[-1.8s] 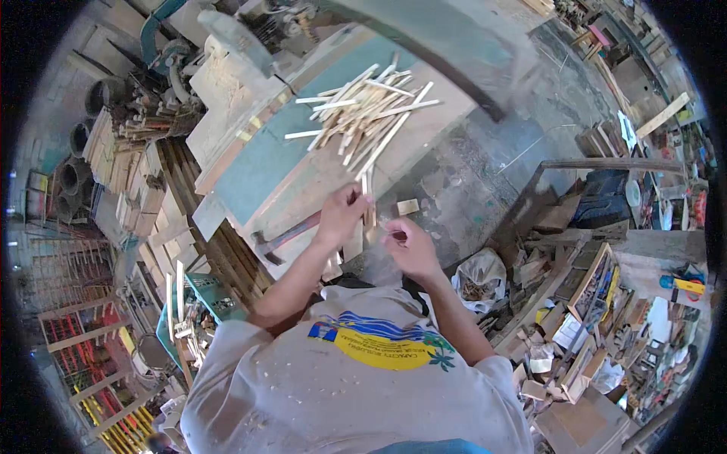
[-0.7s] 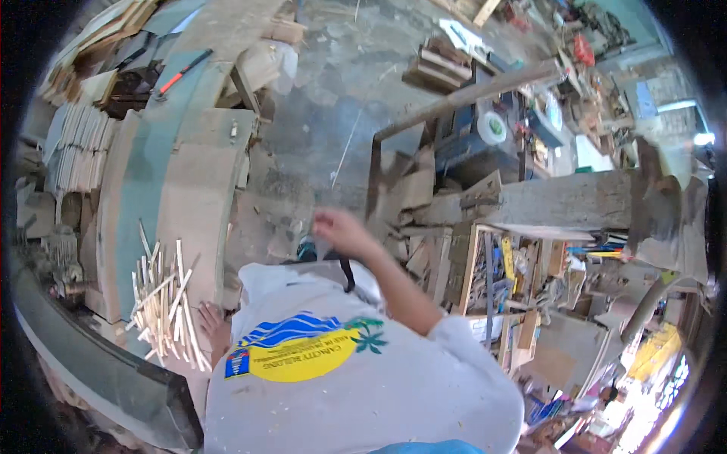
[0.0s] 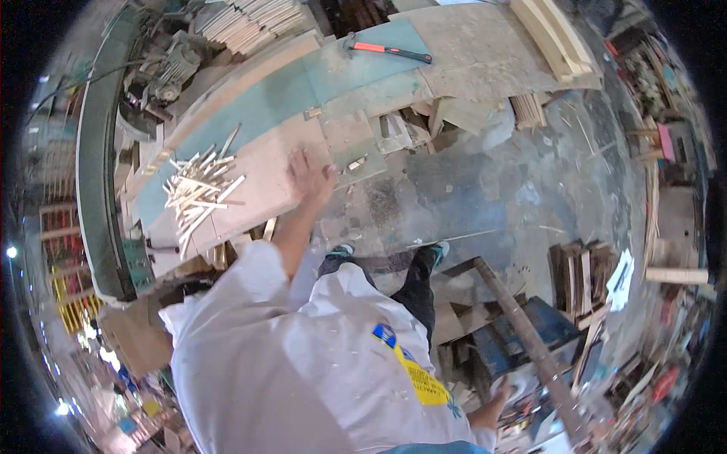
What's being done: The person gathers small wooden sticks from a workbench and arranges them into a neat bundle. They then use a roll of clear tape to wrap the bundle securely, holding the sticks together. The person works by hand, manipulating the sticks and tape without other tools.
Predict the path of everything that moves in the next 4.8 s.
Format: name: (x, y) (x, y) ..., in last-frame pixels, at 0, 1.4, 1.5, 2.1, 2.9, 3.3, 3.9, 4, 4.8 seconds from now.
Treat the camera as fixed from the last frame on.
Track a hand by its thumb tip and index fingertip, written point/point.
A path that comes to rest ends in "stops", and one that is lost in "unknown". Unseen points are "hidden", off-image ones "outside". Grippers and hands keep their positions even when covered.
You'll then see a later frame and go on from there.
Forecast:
roll of clear tape: (517, 387) (459, 268) (458, 264) (405, 88) (375, 56) (356, 80) (339, 72) stops
pile of loose wooden sticks: (201, 190) (201, 190) (201, 190) (201, 190) (201, 190) (201, 190) (201, 190) (212, 185) (222, 182)
left hand: (332, 168)/(305, 149) (394, 152)/(381, 124) (393, 146)/(380, 121) (396, 129)/(400, 137) (373, 85)/(360, 72) (353, 110)/(355, 106) (206, 191)/(197, 195) (181, 213)/(186, 220) (201, 203)/(217, 199)
right hand: (510, 358)/(517, 370) (460, 288)/(478, 282) (459, 284)/(476, 277) (411, 139)/(419, 126) (378, 117)/(383, 95) (367, 115)/(368, 100) (346, 131)/(338, 113) (323, 159)/(320, 145) (199, 196)/(196, 181)

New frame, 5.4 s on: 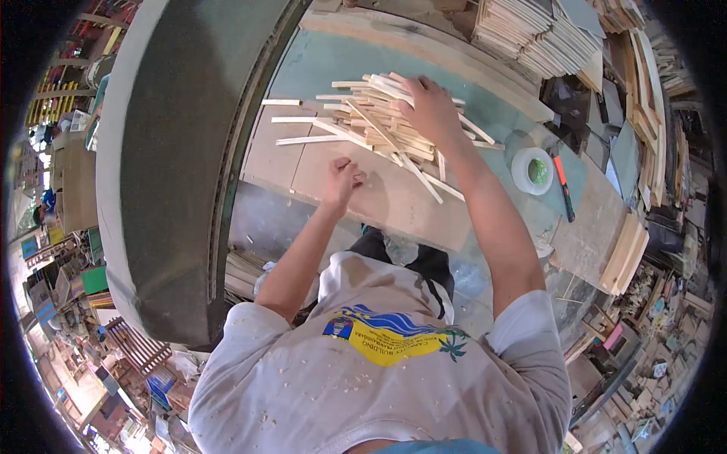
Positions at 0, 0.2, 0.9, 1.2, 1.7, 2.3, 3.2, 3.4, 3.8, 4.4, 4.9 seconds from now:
bundle of short wooden sticks: hidden hidden (369, 159) (367, 188) (357, 147) (362, 145) (373, 191) (350, 208) (323, 229) (331, 217) (336, 210)
long thin wooden stick: hidden hidden (361, 203) (347, 223) (336, 203) (335, 182) (311, 213) stops
left hand: (354, 164)/(353, 164) (349, 168)/(353, 169) (354, 152)/(364, 152) (341, 169)/(352, 170) (329, 159)/(336, 164) (333, 156)/(336, 165) (360, 161)/(370, 159) (337, 177)/(346, 175) (306, 199)/(311, 198) (319, 191)/(324, 189) (329, 188)/(331, 183)
right hand: (400, 115)/(405, 94) (408, 172)/(418, 160) (400, 200)/(400, 210) (391, 218)/(396, 224) (382, 176)/(390, 169) (389, 168)/(398, 159) (381, 207)/(374, 214) (364, 208)/(370, 205) (381, 152)/(390, 140) (349, 173)/(351, 165) (338, 127)/(339, 120)

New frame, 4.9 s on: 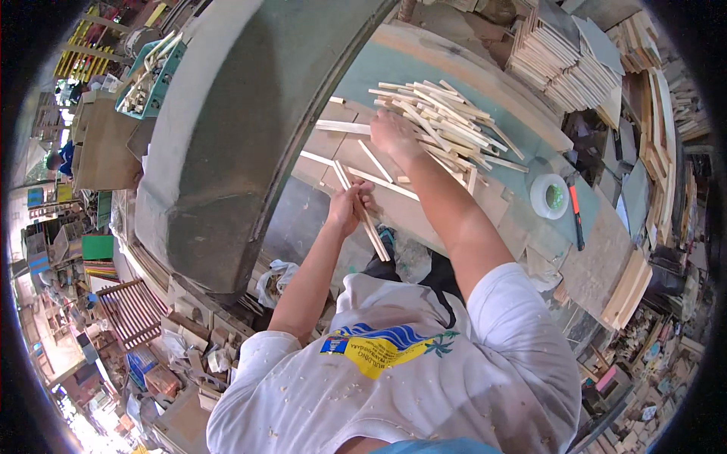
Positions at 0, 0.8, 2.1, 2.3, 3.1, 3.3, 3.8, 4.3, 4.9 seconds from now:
bundle of short wooden sticks: (361, 210) (360, 204) (369, 213) (361, 177) (342, 185) (332, 190) (351, 185) (410, 210) (487, 216)
long thin wooden stick: hidden hidden (471, 147) (470, 145) (459, 156) (466, 143) (438, 184) (484, 219) (580, 255)
long thin wooden stick: (361, 174) (361, 174) (361, 174) (361, 174) (361, 174) (361, 174) (432, 238) (507, 246) (540, 220)
left hand: (358, 187)/(360, 184) (357, 177)/(362, 177) (382, 192)/(384, 188) (368, 185)/(364, 173) (374, 181)/(368, 179) (364, 184)/(357, 182) (385, 194)/(385, 185) (437, 188)/(438, 192) (496, 175)/(503, 182)
right hand: (375, 131)/(377, 125) (364, 122)/(361, 115) (460, 135)/(460, 130) (455, 146)/(452, 139) (452, 147)/(451, 142) (465, 151)/(466, 142) (437, 207)/(441, 204) (467, 236)/(458, 232) (561, 256)/(562, 254)

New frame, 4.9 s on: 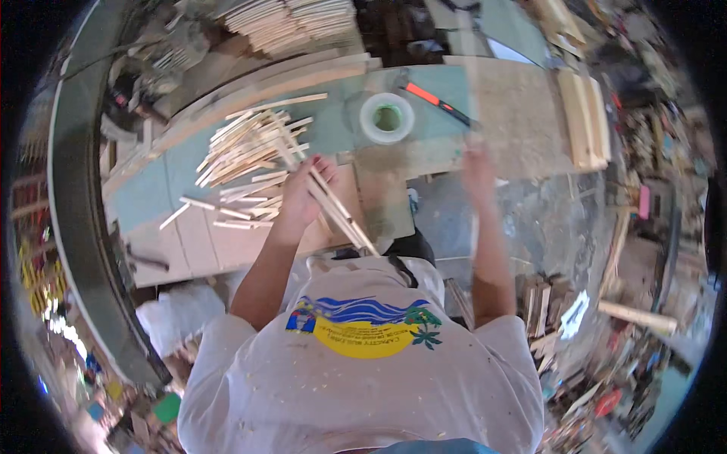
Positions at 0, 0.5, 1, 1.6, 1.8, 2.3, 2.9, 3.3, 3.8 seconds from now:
bundle of short wooden sticks: (327, 199) (335, 185) (286, 217) (246, 273) (245, 265) (236, 260) (248, 249) (261, 233) (267, 222)
long thin wooden stick: (475, 142) (497, 128) stops
long thin wooden stick: (320, 187) (341, 163) (211, 234) (208, 280) (213, 271) (202, 262) (208, 242) (252, 200) (245, 194)
left hand: (306, 161)/(318, 159) (309, 150)/(321, 146) (258, 194)/(272, 188) (222, 258)/(228, 256) (221, 252)/(228, 244) (215, 247)/(224, 236) (225, 230)/(236, 216) (245, 207)/(257, 201) (248, 195)/(267, 187)
right hand: (462, 156)/(466, 152) (435, 162)/(430, 155) (312, 234)/(303, 220) (245, 212)/(249, 206) (255, 242)/(260, 237) (269, 263)/(273, 253) (291, 272)/(293, 272) (308, 243)/(319, 247) (307, 257)/(319, 256)

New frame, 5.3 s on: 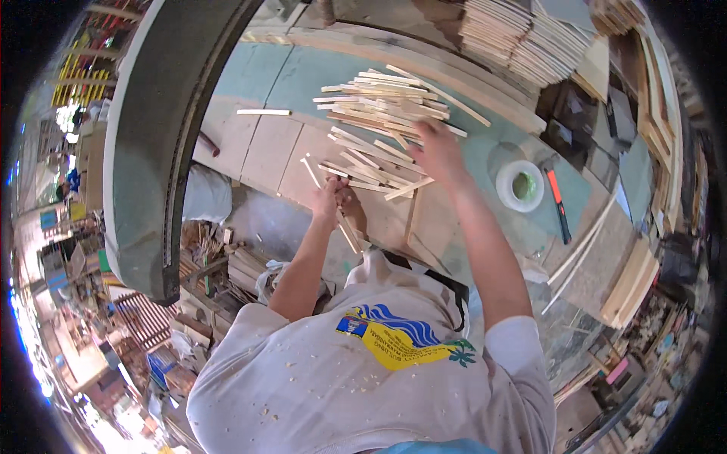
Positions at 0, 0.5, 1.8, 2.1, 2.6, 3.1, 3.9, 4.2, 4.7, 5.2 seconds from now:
bundle of short wooden sticks: (334, 204) (338, 207) (337, 206) (337, 207) (338, 206) (338, 206) (339, 199) (363, 196) (397, 196) (408, 204)
left hand: (334, 178)/(338, 179) (341, 182)/(344, 182) (340, 184)/(343, 181) (339, 184)/(344, 182) (341, 185)/(345, 182) (339, 184)/(347, 183) (332, 169)/(351, 165) (362, 167)/(378, 164) (402, 170)/(414, 171) (412, 178)/(430, 179)
right hand: (417, 147)/(422, 123) (381, 152)/(380, 131) (426, 106)/(428, 113) (437, 115)/(440, 119) (401, 136)/(407, 126) (389, 125)/(391, 113) (362, 186)/(364, 193) (384, 207)/(388, 209) (409, 219)/(414, 215) (413, 226)/(417, 222)

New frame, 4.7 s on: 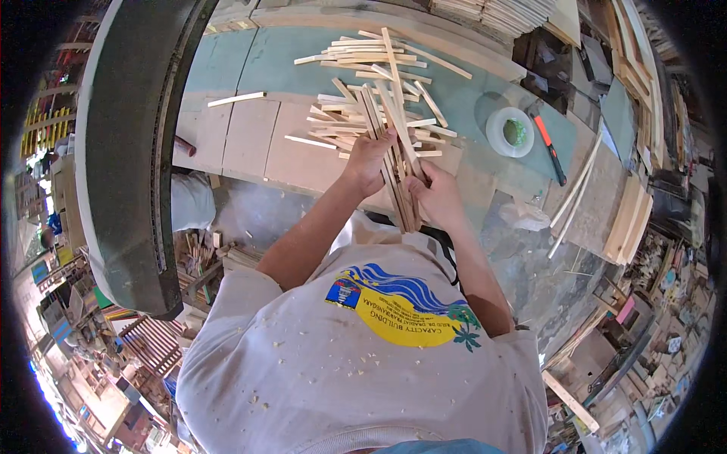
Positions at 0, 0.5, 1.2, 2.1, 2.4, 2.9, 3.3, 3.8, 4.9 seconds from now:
bundle of short wooden sticks: (392, 157) (404, 163) (414, 162) (413, 168) (413, 167) (408, 165) (396, 159) (412, 166) (443, 167)
left hand: (394, 129)/(405, 129) (406, 135)/(423, 135) (421, 140)/(433, 145) (415, 141)/(429, 146) (412, 141)/(427, 147) (414, 139)/(429, 146) (404, 129)/(417, 136) (426, 153)/(436, 162) (466, 168)/(456, 175)
right hand: (408, 178)/(411, 174) (412, 185)/(415, 181) (406, 193)/(412, 188) (409, 187)/(414, 189) (415, 185)/(418, 188) (415, 184)/(419, 187) (436, 155)/(435, 160) (425, 125)/(438, 92) (463, 129)/(477, 102)

